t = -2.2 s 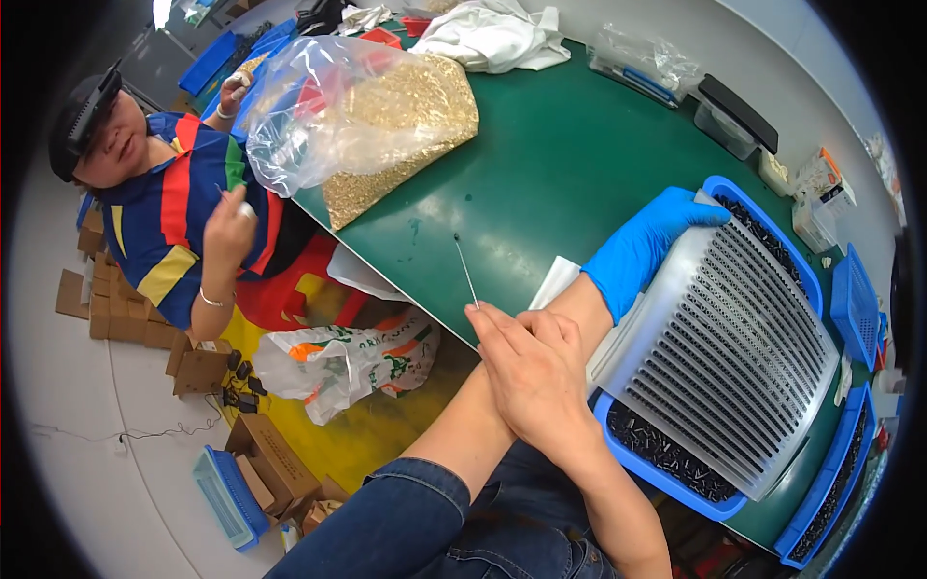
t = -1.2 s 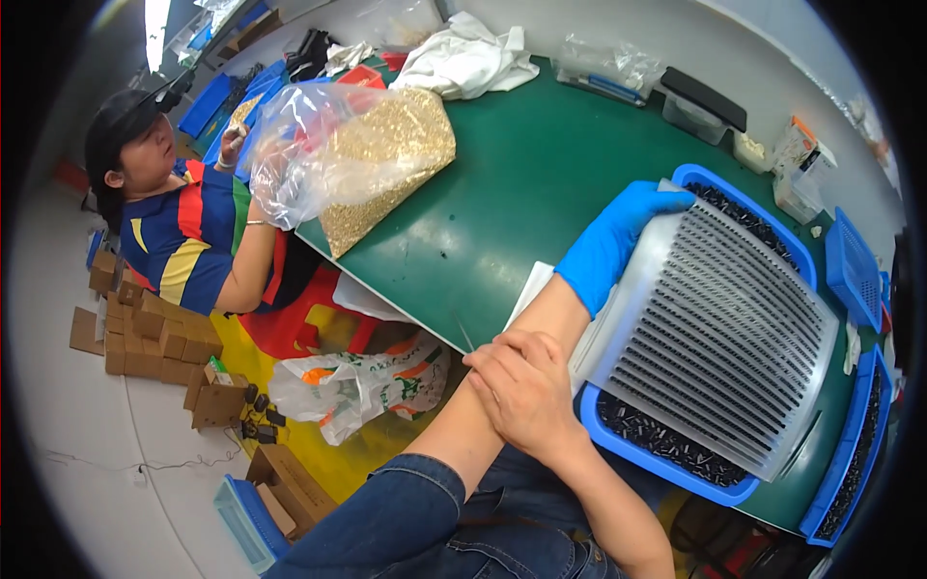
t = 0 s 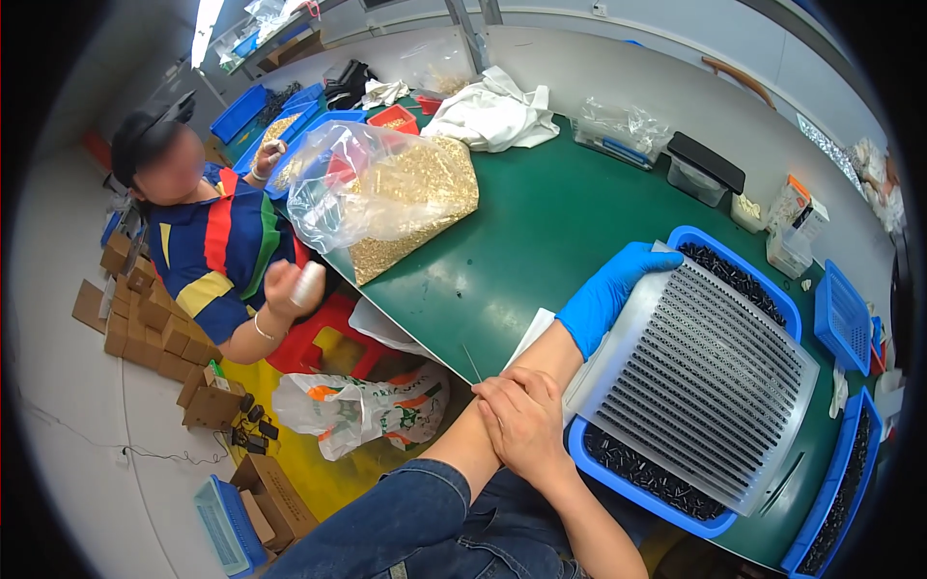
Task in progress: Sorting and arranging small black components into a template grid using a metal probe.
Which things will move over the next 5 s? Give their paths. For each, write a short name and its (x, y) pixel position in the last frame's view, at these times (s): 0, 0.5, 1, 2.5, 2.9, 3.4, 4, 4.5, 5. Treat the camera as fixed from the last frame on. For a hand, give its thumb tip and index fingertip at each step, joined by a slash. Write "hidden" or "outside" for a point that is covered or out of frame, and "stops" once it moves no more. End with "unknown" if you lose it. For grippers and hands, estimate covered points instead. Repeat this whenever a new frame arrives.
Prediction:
translucent grooved template tray: (701, 379) (702, 371) (696, 383) (696, 362) (707, 371) (683, 367) (705, 374) stops
thin metal probe: (478, 376) (473, 359) hidden (613, 430) (473, 270) (474, 268) (658, 544) (625, 479) (616, 470)
left hand: (682, 253)/(687, 263) (668, 251)/(674, 260) (654, 252)/(664, 256) (677, 251)/(687, 255) (649, 282)/(662, 272) (621, 337)/(639, 320) (682, 255)/(692, 259) (670, 253)/(678, 260) (664, 249)/(672, 258)
right hand: (483, 402)/(479, 386) (472, 397)/(467, 370) (459, 402)/(461, 376) (621, 441)/(619, 430) (488, 291)/(480, 276) (483, 292)/(476, 265) (670, 551)/(624, 526) (618, 507)/(618, 496) (604, 497)/(609, 482)

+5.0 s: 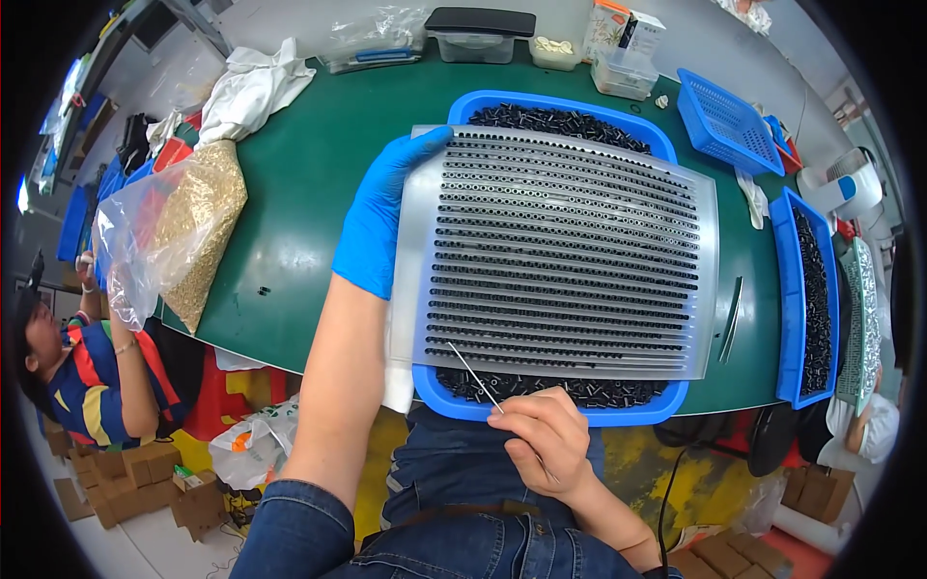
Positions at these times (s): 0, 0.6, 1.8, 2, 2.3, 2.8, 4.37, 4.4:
translucent grooved template tray: (559, 249) (558, 246) (529, 253) (543, 247) (562, 243) (526, 254) (561, 238) (570, 237)
thin metal probe: (495, 404) (489, 405) (279, 270) (414, 330) (486, 353) (273, 267) (245, 381) (252, 375)
left hand: (441, 132)/(463, 135) (457, 130)/(476, 131) (437, 144)/(454, 136) (456, 127)/(475, 122) (475, 122)/(491, 116) (437, 138)/(458, 137) (467, 126)/(486, 119) (470, 125)/(491, 120)
right hand: (496, 440)/(495, 419) (480, 464)/(472, 416) (299, 291)/(295, 283) (402, 366)/(386, 358) (487, 389)/(465, 381) (288, 297)/(283, 286) (266, 411)/(252, 396) (271, 409)/(258, 394)

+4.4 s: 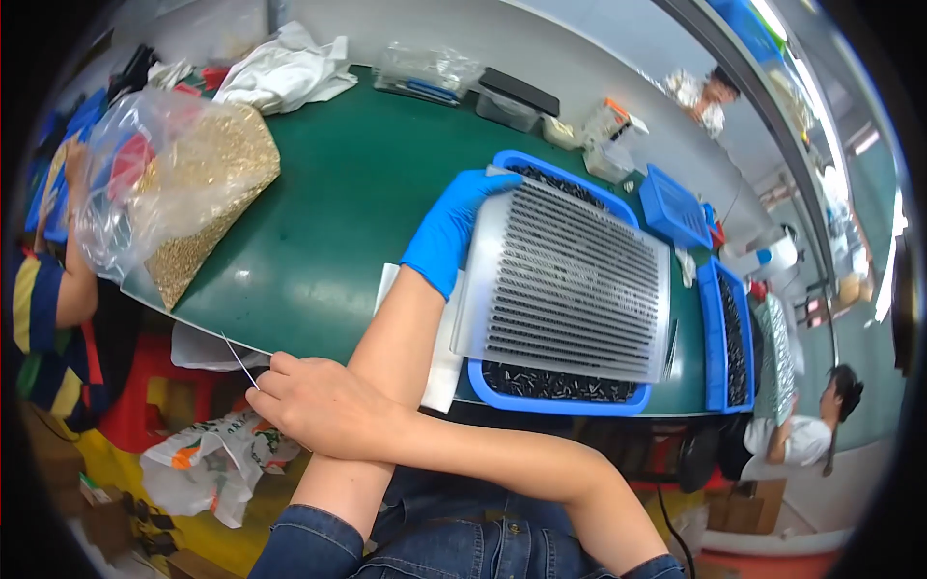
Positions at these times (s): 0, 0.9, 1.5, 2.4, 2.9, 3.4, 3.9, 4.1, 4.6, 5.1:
translucent grooved template tray: (568, 276) (557, 284) (553, 285) stops
thin metal probe: (251, 378) (551, 383) (547, 368) (540, 358) (565, 357) (581, 357) (583, 361) (571, 361) (568, 362) (563, 358)
left hand: (512, 178)/(519, 178) (495, 180)/(501, 186) stops
right hand: (273, 422)/(257, 402) (558, 401)/(542, 388) (558, 389)/(538, 368) (545, 374)/(536, 355) (576, 369)/(561, 354) (597, 368)/(577, 357) (603, 368)/(583, 361) (584, 371)/(571, 361) (574, 379)/(569, 363) (566, 378)/(566, 363)

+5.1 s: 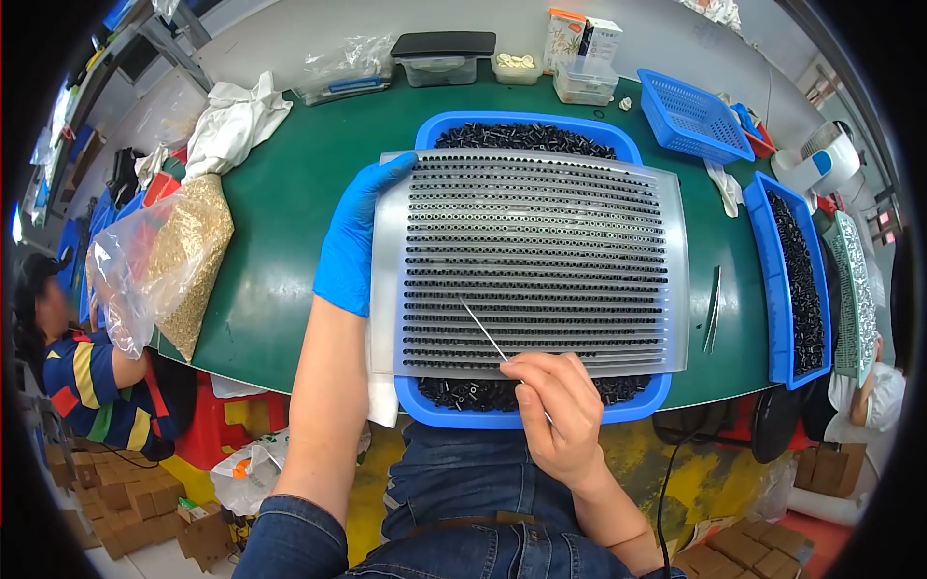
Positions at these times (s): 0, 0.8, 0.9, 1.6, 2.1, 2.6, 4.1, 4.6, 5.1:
translucent grooved template tray: (530, 261) (535, 258) (535, 262) (550, 253) (538, 262) (531, 259) (525, 251) (523, 256) (531, 260)
thin metal probe: (508, 362) hidden hidden hidden (485, 388) (506, 375) hidden (507, 359) (454, 372)
left hand: (408, 158)/(431, 159) (402, 159)/(425, 155) (406, 160)/(429, 158) (396, 197)/(424, 162) (403, 160)/(423, 157) (409, 158)/(433, 159) (418, 156)/(439, 157) (414, 158)/(435, 158) (410, 159)/(433, 159)
right hand: (514, 387)/(511, 369) (428, 264)/(446, 263) (478, 272)/(485, 266) (379, 297)/(390, 289) (475, 401)/(471, 382) (506, 388)/(504, 368) (455, 262)/(463, 267) (511, 368)/(503, 353) (462, 392)/(448, 365)

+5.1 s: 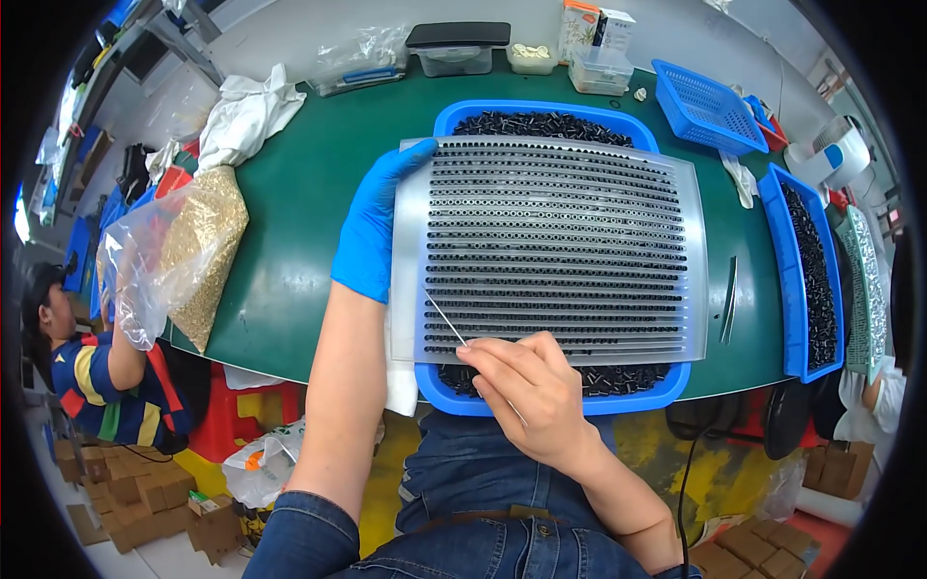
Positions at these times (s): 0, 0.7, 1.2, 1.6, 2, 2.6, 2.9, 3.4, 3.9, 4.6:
thin metal probe: (475, 358) (564, 352) (638, 349) (674, 348) (710, 350) (618, 352) (623, 357) (631, 364) (673, 357) (700, 359)
left hand: (429, 144)/(451, 145) (422, 145)/(442, 145) (420, 144)/(443, 144) (421, 145)/(437, 141) (418, 144)/(433, 142) (423, 147)/(442, 146) (424, 145)/(444, 145) (423, 147)/(443, 144) (422, 146)/(435, 146) (419, 144)/(433, 144)
right hand: (483, 379)/(470, 350) (570, 376)/(562, 348) (646, 372)/(640, 348) (682, 370)/(677, 349) (725, 366)/(715, 351) (628, 372)/(623, 355) (630, 376)/(626, 359) (643, 378)/(634, 364) (687, 370)/(675, 359) (718, 373)/(706, 362)

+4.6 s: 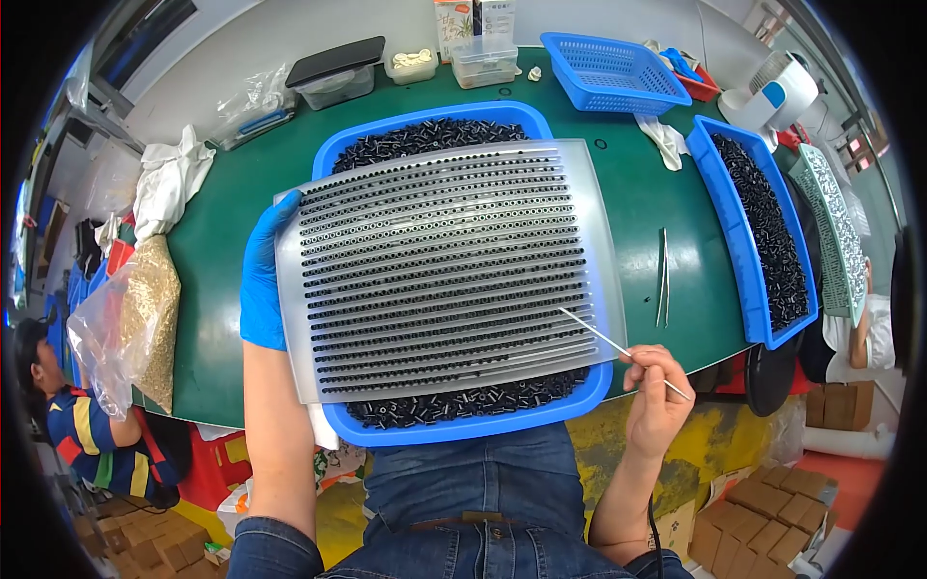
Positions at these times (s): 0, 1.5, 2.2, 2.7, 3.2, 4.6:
thin metal probe: (626, 353) (603, 346) (566, 279) (654, 296) (657, 343) hidden
left hand: (295, 194)/(310, 188) (297, 196)/(314, 188) (296, 194)/(314, 186) (294, 194)/(313, 187) (295, 195)/(315, 185) (308, 191)/(330, 183)
right hand: (650, 366)/(634, 355) (593, 341)/(590, 336) (535, 289)/(544, 289) (590, 289)/(593, 293) (637, 320)/(625, 317) unknown

